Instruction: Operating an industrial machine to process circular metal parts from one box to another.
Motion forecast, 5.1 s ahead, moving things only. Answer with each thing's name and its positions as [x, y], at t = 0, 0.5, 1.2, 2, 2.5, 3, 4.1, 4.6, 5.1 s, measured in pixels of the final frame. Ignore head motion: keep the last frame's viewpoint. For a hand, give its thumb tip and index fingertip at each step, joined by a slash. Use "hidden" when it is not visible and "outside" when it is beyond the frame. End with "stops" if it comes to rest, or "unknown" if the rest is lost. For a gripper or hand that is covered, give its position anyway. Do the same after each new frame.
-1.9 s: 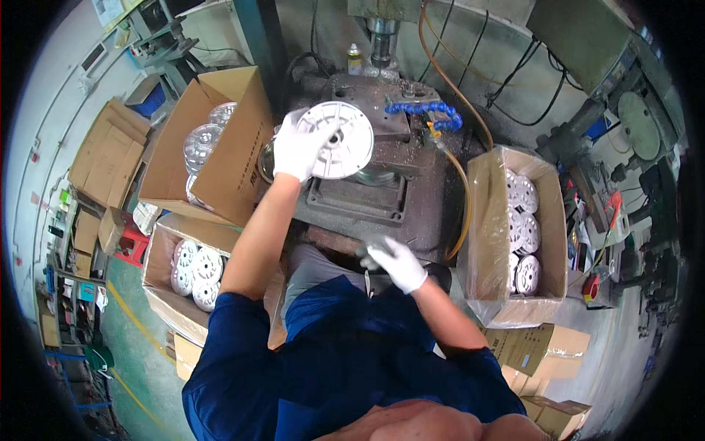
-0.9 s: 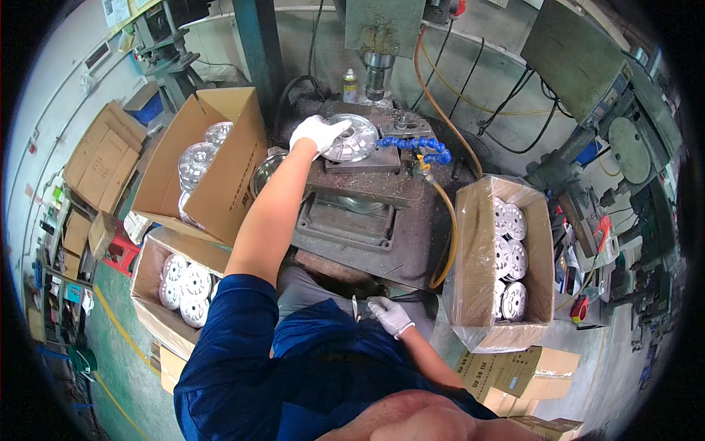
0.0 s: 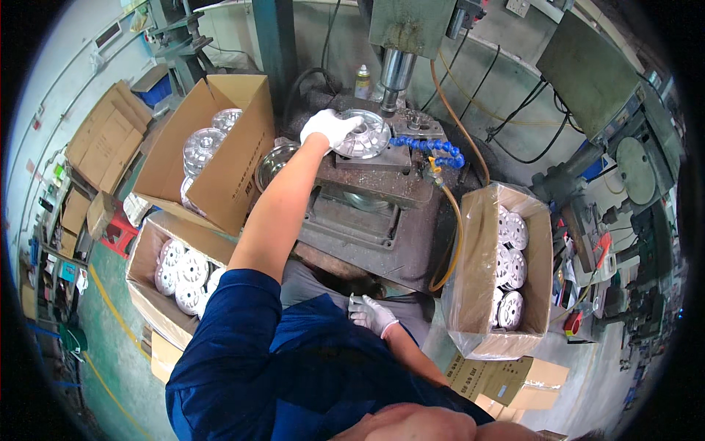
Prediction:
round silver metal disc: [360, 133] [361, 133] [360, 131] [360, 129] [332, 129] [319, 293] [492, 309] hidden hidden
round silver metal disc: [193, 268] [193, 268] [193, 268] [193, 268] [193, 268] [193, 268] [193, 268] [193, 268] [210, 264]
right hand: [364, 295]/[350, 300] [364, 296]/[351, 301] [364, 295]/[352, 300] [367, 295]/[353, 299] [365, 294]/[351, 298] [354, 302]/[357, 273] [496, 303]/[504, 298] [499, 313]/[498, 310] [414, 313]/[416, 312]

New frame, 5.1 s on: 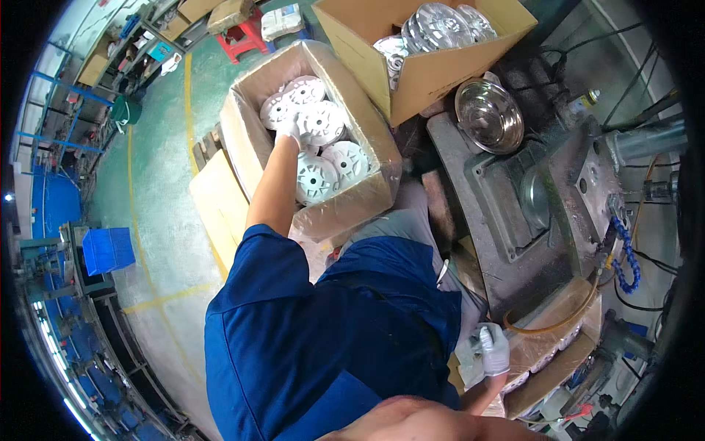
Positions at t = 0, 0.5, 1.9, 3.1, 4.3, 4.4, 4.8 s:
round silver metal disc: [319, 122] [309, 120] [592, 184] [587, 167] stops
left hand: [287, 115]/[292, 118] [291, 112]/[287, 110] [594, 165]/[579, 133] [589, 152]/[566, 120] stops
right hand: [481, 330]/[480, 327] [481, 324]/[480, 321] [486, 290]/[478, 279] [444, 277]/[434, 272] unknown

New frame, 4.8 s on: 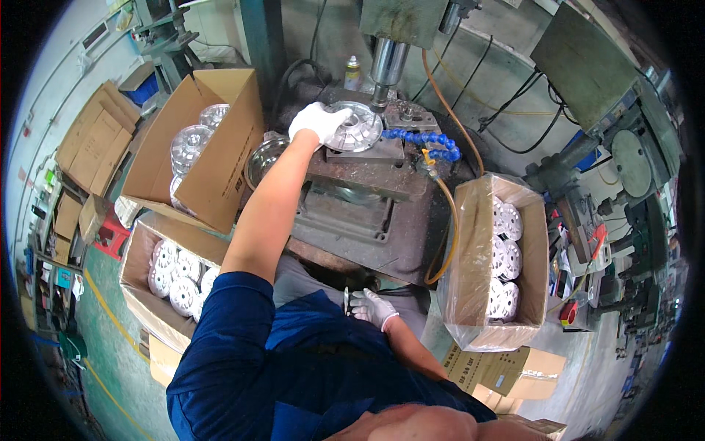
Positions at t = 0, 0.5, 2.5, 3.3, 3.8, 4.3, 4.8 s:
round silver metal disc: [352, 127] [331, 124] [227, 232] [517, 238] [510, 221] stops
left hand: [349, 114]/[324, 114] [332, 106]/[318, 117] [254, 244]/[258, 230] [309, 250]/[316, 263] [261, 261]/[266, 271] [262, 255]/[266, 258] [143, 283]/[152, 284]
right hand: [365, 289]/[352, 294] [352, 283]/[338, 289] [352, 301]/[346, 296] [522, 245]/[520, 245] [517, 229]/[521, 231] [498, 230]/[502, 230] [460, 312]/[451, 303]

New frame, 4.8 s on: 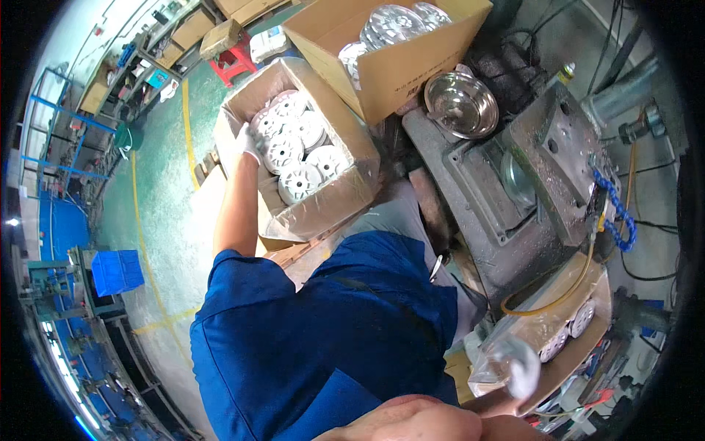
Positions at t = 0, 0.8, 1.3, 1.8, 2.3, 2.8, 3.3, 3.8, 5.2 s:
round silver metal disc: [289, 106] [285, 104] [270, 104] [300, 95] [504, 200] [533, 144] [553, 125] [550, 122] [554, 128]
left hand: [245, 119]/[253, 125] [269, 101]/[281, 108] [263, 115]/[266, 115] [277, 112]/[288, 103] [459, 229]/[482, 204] [548, 138]/[533, 98] [566, 121]/[539, 94] [562, 117]/[535, 94] [567, 122]/[538, 99]
right hand: [513, 357]/[508, 340] [487, 317]/[489, 308] [477, 308]/[479, 300] [464, 256]/[459, 241] [504, 217]/[504, 198] [490, 251]/[480, 237] [458, 290]/[452, 284] [458, 279]/[455, 274] [456, 265]/[441, 258]

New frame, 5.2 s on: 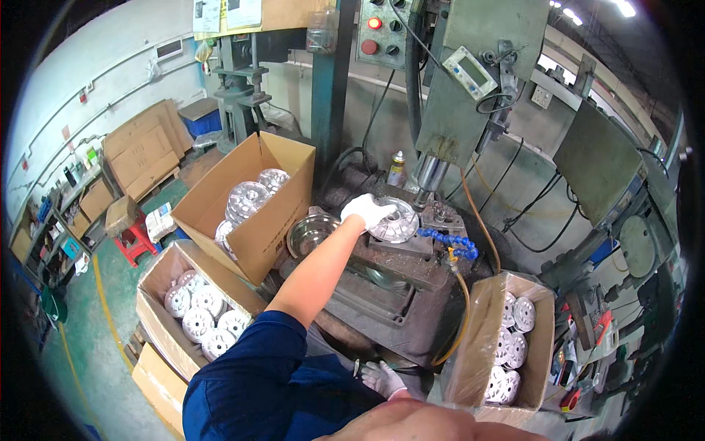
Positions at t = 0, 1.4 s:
left hand: [396, 210]/[371, 206] [390, 195]/[368, 191]

